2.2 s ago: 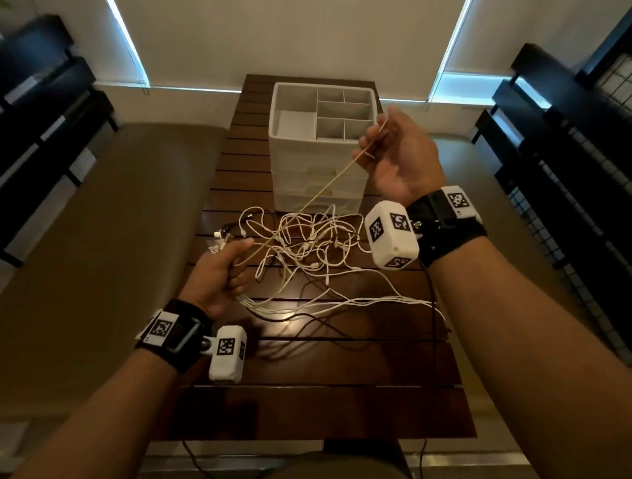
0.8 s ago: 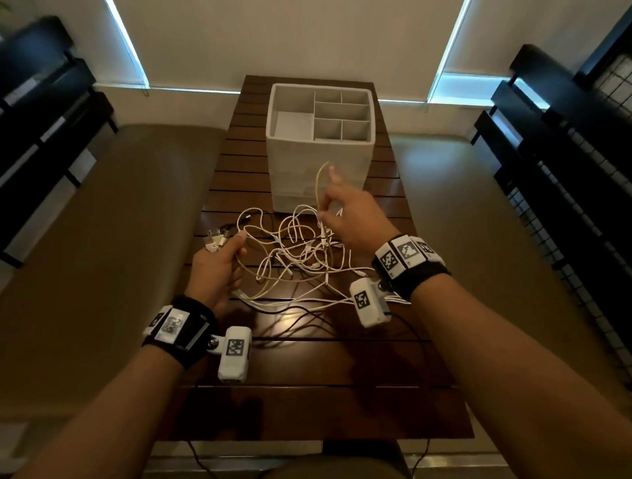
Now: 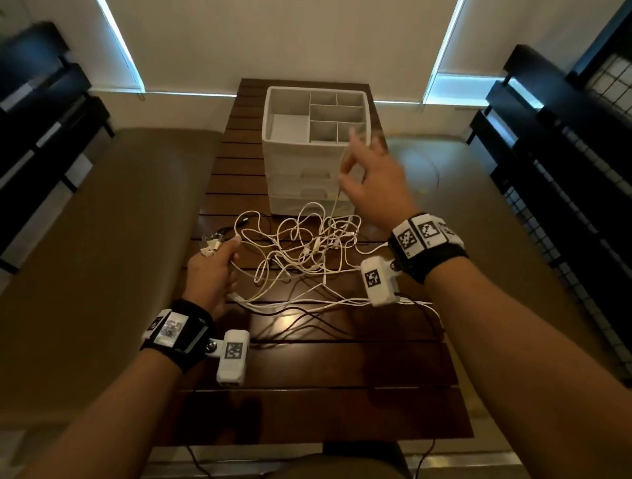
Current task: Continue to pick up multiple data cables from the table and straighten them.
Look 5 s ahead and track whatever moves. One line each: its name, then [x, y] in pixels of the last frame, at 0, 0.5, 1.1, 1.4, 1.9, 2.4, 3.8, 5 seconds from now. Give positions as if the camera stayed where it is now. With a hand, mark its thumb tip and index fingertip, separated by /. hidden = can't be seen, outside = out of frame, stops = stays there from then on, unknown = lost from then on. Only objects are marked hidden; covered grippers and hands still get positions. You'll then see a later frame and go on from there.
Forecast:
bundle of white data cables: [252, 301] [256, 295] [255, 288] [259, 288] [269, 288] [273, 280] [269, 299] [282, 270]
left hand: [238, 241]/[233, 256] [247, 219]/[250, 244] [219, 214]/[236, 233] [217, 211]/[235, 229] [210, 210]/[227, 232] [189, 201]/[227, 231] [237, 226]/[242, 259] [297, 234]/[301, 251]
right hand: [340, 173]/[342, 164] [320, 246]/[318, 235] [336, 256]/[346, 270] [327, 268]/[333, 291] [424, 256]/[432, 273] [455, 286]/[453, 298] [362, 267]/[367, 269] [275, 208]/[279, 228]

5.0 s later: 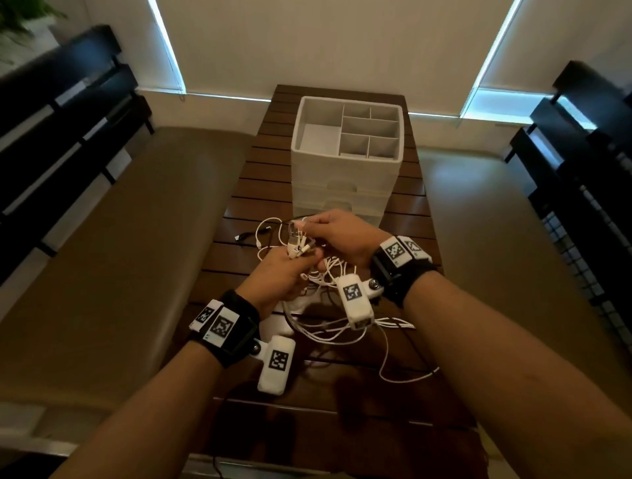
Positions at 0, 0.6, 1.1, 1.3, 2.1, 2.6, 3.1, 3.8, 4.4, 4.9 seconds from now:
bundle of white data cables: [298, 286] [287, 302] [287, 272] [295, 279] [296, 280] [292, 288] [281, 303] [290, 304] [291, 302] [289, 317]
tangle of loose white cables: [324, 267] [313, 253] [317, 248] [317, 248] [317, 248] [317, 254] [318, 238] [324, 258] [324, 278] [317, 262]
left hand: [317, 250]/[320, 268] [291, 234]/[307, 251] [292, 202]/[303, 218] [302, 205]/[310, 225] [305, 204]/[319, 218] [304, 217]/[315, 236] [276, 226]/[295, 249] [284, 218]/[315, 234] [304, 232]/[310, 248] [282, 235]/[307, 261]
right hand: [297, 222]/[300, 243] [316, 181]/[299, 187] [313, 284]/[317, 299] [345, 214]/[330, 242] [316, 273]/[324, 280] [330, 207]/[321, 241] [330, 183]/[321, 203] [333, 153]/[312, 156] [319, 208]/[307, 242] [323, 212]/[307, 222]

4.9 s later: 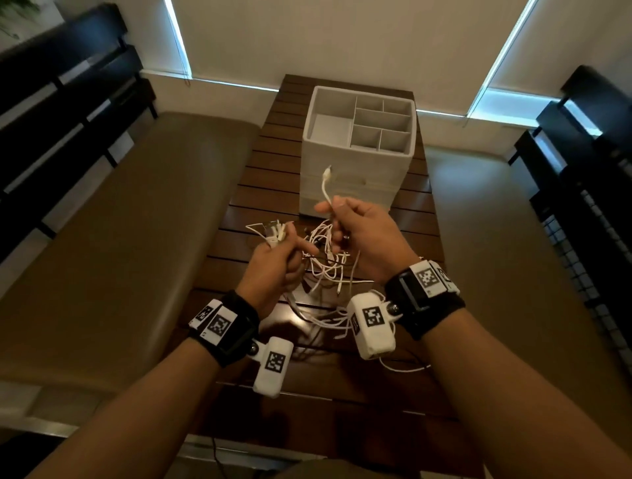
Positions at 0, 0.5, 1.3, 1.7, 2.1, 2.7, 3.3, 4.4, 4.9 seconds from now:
bundle of white data cables: [298, 304] [295, 283] [295, 260] [287, 281] [288, 299] [293, 300] [307, 331] [304, 332] [301, 315]
tangle of loose white cables: [326, 252] [344, 249] stops
left hand: [294, 223]/[318, 250] [312, 222]/[313, 247] [285, 199]/[283, 238] [271, 208]/[253, 232] [238, 222]/[226, 246] [225, 219]/[215, 245] [327, 238]/[333, 259] [327, 256]/[327, 282] [282, 217]/[285, 250]
right hand: [337, 202]/[319, 211] [304, 257]/[295, 257] [292, 266]/[301, 291] [314, 268]/[344, 280] [362, 262]/[383, 274] [438, 278]/[456, 282] [390, 262]/[377, 254] [435, 289]/[433, 297] [409, 327]/[416, 310]

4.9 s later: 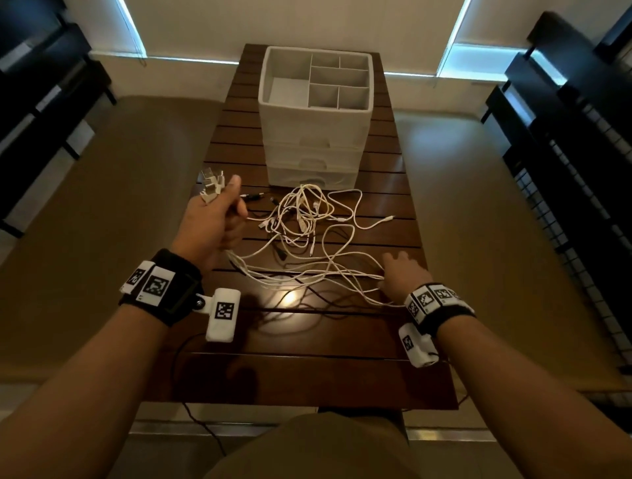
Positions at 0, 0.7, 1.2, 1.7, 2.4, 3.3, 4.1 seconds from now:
bundle of white data cables: [267, 275] [251, 231] [248, 244] [252, 237] [214, 183] [209, 186] [220, 187]
left hand: [236, 179]/[243, 211] [195, 138]/[204, 189] [157, 161]/[156, 203] [284, 225]/[262, 193] [207, 174]/[187, 204] [175, 160]/[166, 195] [201, 173]/[187, 208]
right hand: [382, 282]/[389, 266] [250, 245]/[265, 255] [342, 231]/[351, 235] [287, 223]/[293, 221] [295, 208]/[306, 217] [378, 257]/[384, 258] [319, 205]/[328, 215]

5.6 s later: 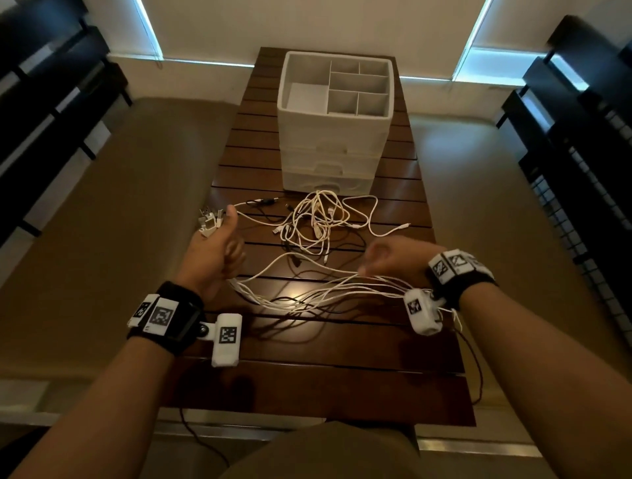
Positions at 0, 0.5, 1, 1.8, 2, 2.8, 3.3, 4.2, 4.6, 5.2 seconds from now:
bundle of white data cables: [281, 296] [281, 307] [277, 315] [279, 271] [279, 252] [276, 289] [285, 314] [291, 243] [293, 240] [313, 265]
tangle of loose white cables: [318, 219] [312, 209] [300, 208] [293, 201] [283, 203] [264, 198] [266, 200] [315, 224] stops
left hand: [233, 207]/[221, 252] [267, 228]/[246, 264] [262, 235]/[240, 270] [271, 180]/[286, 200] [266, 166]/[283, 180] [282, 224]/[287, 244] [283, 242]/[297, 258] [297, 168]/[297, 184] [291, 153]/[282, 178] [319, 226]/[317, 204]
right hand: [357, 270]/[367, 261] [307, 223]/[320, 220] [310, 186]/[319, 195] [289, 178]/[294, 180] [290, 217]/[299, 214] [281, 153]/[273, 186] [294, 166]/[288, 177] [291, 217]/[295, 216] [290, 216]/[299, 222] [270, 170]/[290, 199]

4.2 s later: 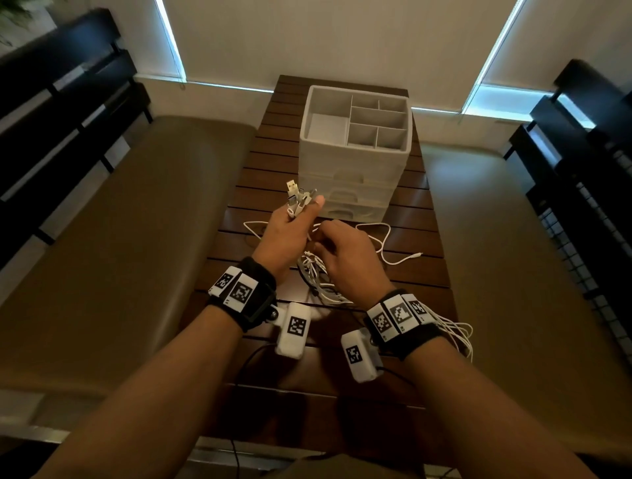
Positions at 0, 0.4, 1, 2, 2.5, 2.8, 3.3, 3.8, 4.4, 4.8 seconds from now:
bundle of white data cables: [311, 272] [314, 269] [331, 295] [308, 250] [311, 227] [307, 222] [329, 209] [333, 219] [324, 245] [325, 247]
left hand: [321, 200]/[321, 215] [318, 186]/[307, 210] [339, 255]/[336, 233] [321, 232]/[315, 236] [317, 229]/[311, 245] [297, 232]/[300, 248] [310, 248]/[312, 262] [313, 251]/[315, 266] [297, 255]/[299, 269] [299, 260]/[300, 273]
right hand: [311, 245]/[316, 245] [311, 245]/[319, 250] [297, 201]/[312, 228] [341, 238]/[344, 243] [312, 245]/[323, 240] [366, 263]/[371, 269] [389, 211]/[382, 200] [396, 210]/[387, 198] [404, 177]/[397, 169] [384, 169]/[377, 173]

